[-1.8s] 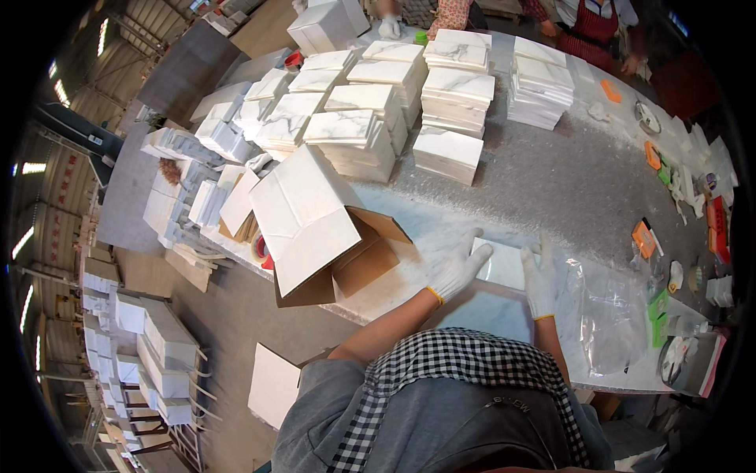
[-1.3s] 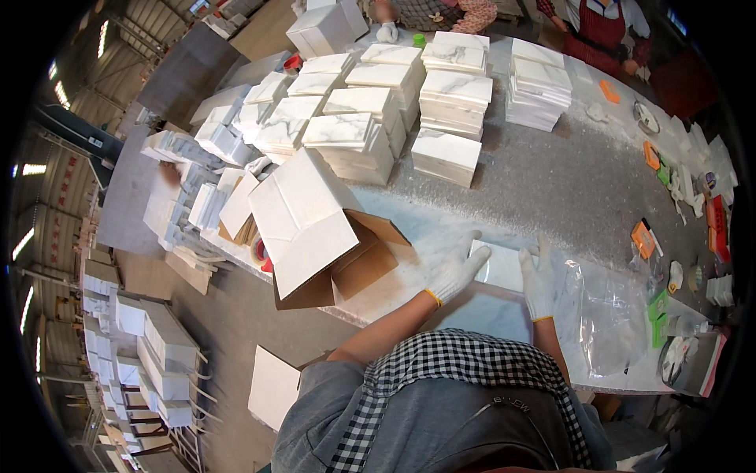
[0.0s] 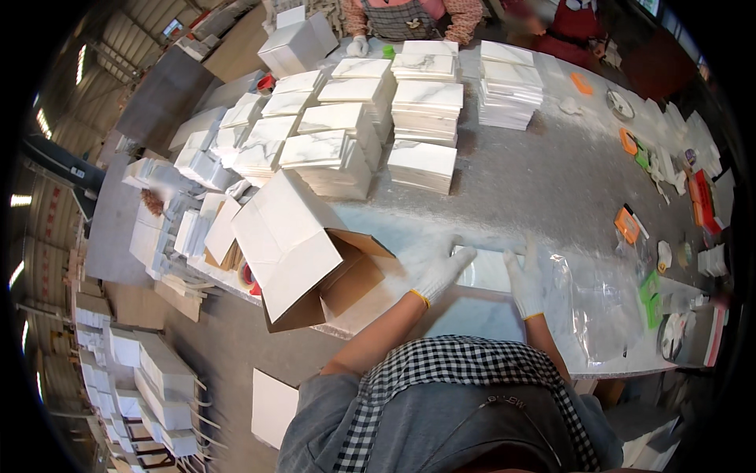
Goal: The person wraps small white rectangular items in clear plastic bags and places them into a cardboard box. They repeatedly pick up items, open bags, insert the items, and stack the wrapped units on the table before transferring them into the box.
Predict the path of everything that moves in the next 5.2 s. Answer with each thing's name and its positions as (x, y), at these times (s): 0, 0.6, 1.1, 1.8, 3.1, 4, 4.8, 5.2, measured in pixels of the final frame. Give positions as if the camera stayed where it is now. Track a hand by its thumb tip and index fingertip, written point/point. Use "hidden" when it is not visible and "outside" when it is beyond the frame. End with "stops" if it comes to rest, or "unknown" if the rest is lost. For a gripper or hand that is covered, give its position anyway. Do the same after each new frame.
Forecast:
wrapped stack of white tiles: (483, 270) (481, 273) (484, 276) (485, 287) (470, 294) (486, 293) (423, 304) (436, 294)
left hand: (474, 250)/(464, 244) (471, 255)/(462, 252) (473, 263)/(469, 260) (472, 297)/(453, 260) (452, 318)/(447, 260) (479, 314)/(478, 260) (442, 313)/(423, 270) (441, 320)/(418, 271)
right hand: (509, 254)/(529, 235) (500, 255)/(520, 227) (504, 271)/(516, 256) (503, 306)/(516, 263) (482, 329)/(500, 276) (483, 322)/(496, 276) (426, 317)/(399, 289) (452, 330)/(439, 266)

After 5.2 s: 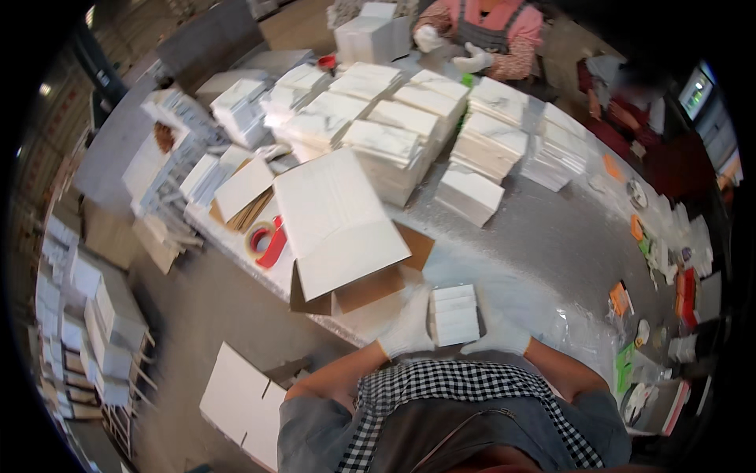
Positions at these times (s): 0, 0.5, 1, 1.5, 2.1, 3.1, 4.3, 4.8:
wrapped stack of white tiles: (455, 315) (442, 301) (400, 331) (359, 323) hidden hidden hidden hidden
white cardboard box: (343, 228) (343, 228) (343, 228) (331, 233) (320, 238) (324, 242) (313, 238) (346, 253)
left hand: (452, 340)/(443, 289) (445, 336)/(438, 282) (385, 334)/(403, 312) (331, 312)/(347, 291) (304, 285)/(328, 271) (308, 302)/(325, 289) (307, 287)/(327, 272) (352, 250)/(350, 240)
right hand: (461, 352)/(464, 289) (448, 337)/(448, 281) (459, 288)/(454, 255) (403, 297)/(426, 299) (394, 308)/(413, 310) (346, 181)/(353, 173) (348, 175)/(355, 163) (362, 161)/(366, 154)

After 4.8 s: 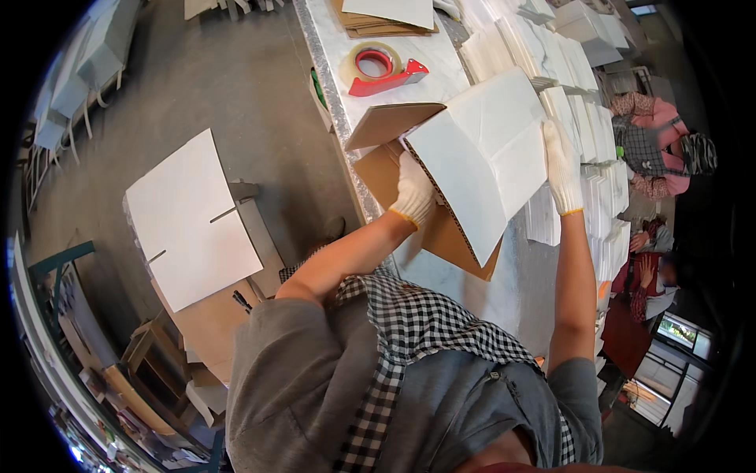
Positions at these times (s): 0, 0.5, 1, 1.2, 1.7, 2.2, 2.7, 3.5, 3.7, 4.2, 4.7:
white cardboard box: (467, 171) (470, 153) (457, 154) (453, 155) (428, 128) (438, 108) stops
clear plastic bag: hidden hidden hidden hidden hidden hidden (488, 387) (489, 380) (500, 387) (491, 375) (503, 358)
left hand: (439, 155)/(440, 142) (464, 150)/(466, 142) (404, 146)/(400, 135) (406, 151)/(401, 139) (396, 133)/(390, 123) (411, 138)/(406, 131) (398, 253)/(395, 249) (475, 358)/(482, 340) (499, 372)/(495, 358) (519, 359)/(510, 359) (562, 318)/(544, 318)
right hand: (548, 123)/(543, 115) (540, 126)/(538, 118) (511, 135)/(494, 125) (504, 131)/(486, 121) (496, 114)/(476, 103) (490, 169)/(484, 160) (490, 354)/(499, 357) (504, 385)/(502, 387) (492, 385)/(491, 385) (469, 372)/(472, 374) (456, 358)/(462, 352)

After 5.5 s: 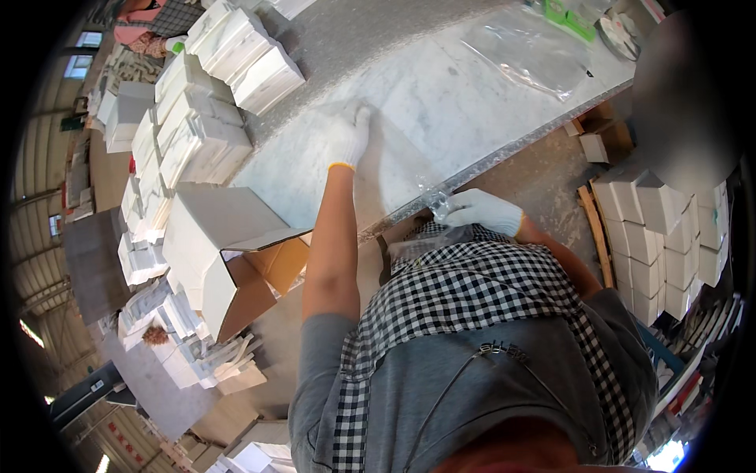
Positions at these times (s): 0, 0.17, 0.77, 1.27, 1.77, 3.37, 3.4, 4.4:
clear plastic bag: (396, 171) (401, 165) (424, 167) (414, 166) (422, 165) (380, 160) stops
left hand: (367, 108)/(359, 104) (376, 127)/(364, 110) (413, 120)/(372, 99) (416, 121)/(375, 97) (415, 121)/(374, 97) (408, 138)/(391, 129) (410, 139)/(393, 129) (403, 234)/(400, 250)
right hand: (450, 220)/(438, 220) (477, 218)/(462, 222) (519, 227)/(521, 221) (452, 200)/(471, 195) (473, 195)/(468, 192) (451, 211)/(457, 210) (451, 209)/(456, 208) (391, 144)/(378, 125)

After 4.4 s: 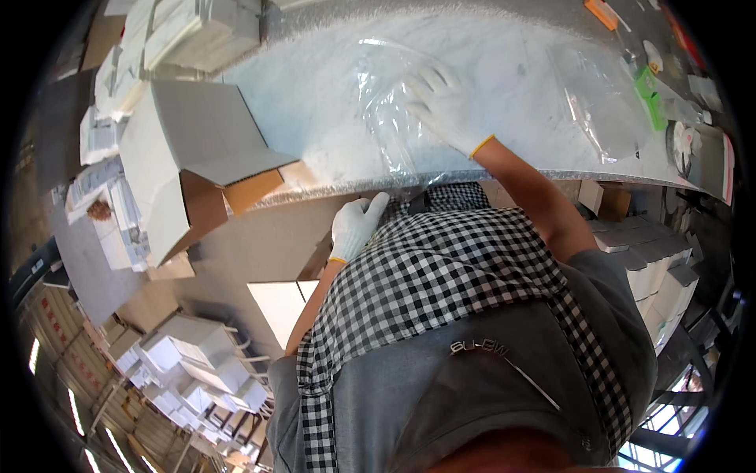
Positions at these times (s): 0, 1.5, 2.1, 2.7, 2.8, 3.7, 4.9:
clear plastic bag: (396, 118) (401, 103) (403, 92) (395, 77) (394, 75) (387, 78) (401, 98)
plain white marble tile: outside outside outside outside outside outside (386, 71)
left hand: (384, 199)/(373, 211) (417, 162)/(409, 125) (419, 149)/(410, 119) (429, 136)/(430, 110) (430, 141)/(433, 110) (437, 142)/(436, 110) (423, 132)/(415, 118)
right hand: (414, 104)/(409, 79) (415, 60)/(418, 38) (418, 30)/(425, 29) (411, 5)/outside (416, 0)/outside outside (410, 88)/(397, 46)

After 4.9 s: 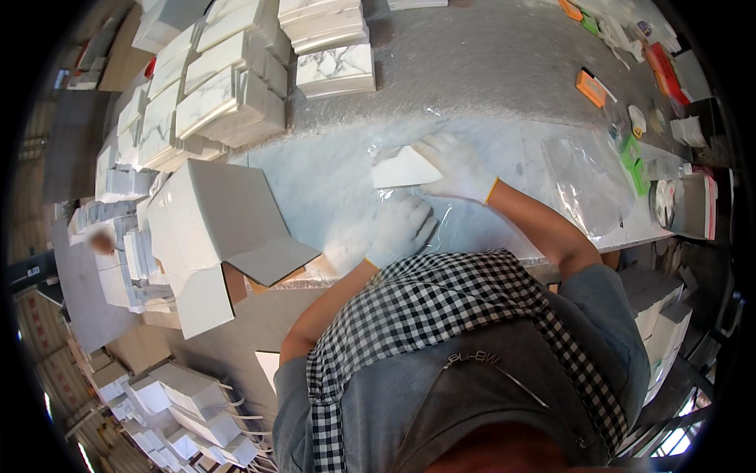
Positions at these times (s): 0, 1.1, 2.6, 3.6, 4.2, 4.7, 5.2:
clear plastic bag: (416, 195) (419, 203) (421, 210) (418, 215) (417, 221) (416, 227) (405, 228)
plain white marble tile: (405, 169) (425, 163) (413, 169) (393, 179) hidden hidden hidden
grey-veined marble tile: (334, 64) (334, 64) (333, 66) (402, 153) (417, 162) stops
left hand: (434, 228)/(427, 215) (409, 180)/(401, 137) (430, 194)/(445, 173) (437, 216)/(440, 198) (394, 185)/(385, 133) stops
right hand: (425, 186)/(416, 144) (440, 121)/(440, 119) (363, 77)/(358, 49) (426, 174)/(416, 131) (436, 166)/(450, 127) (445, 217)/(459, 208) (430, 281)/(431, 277)

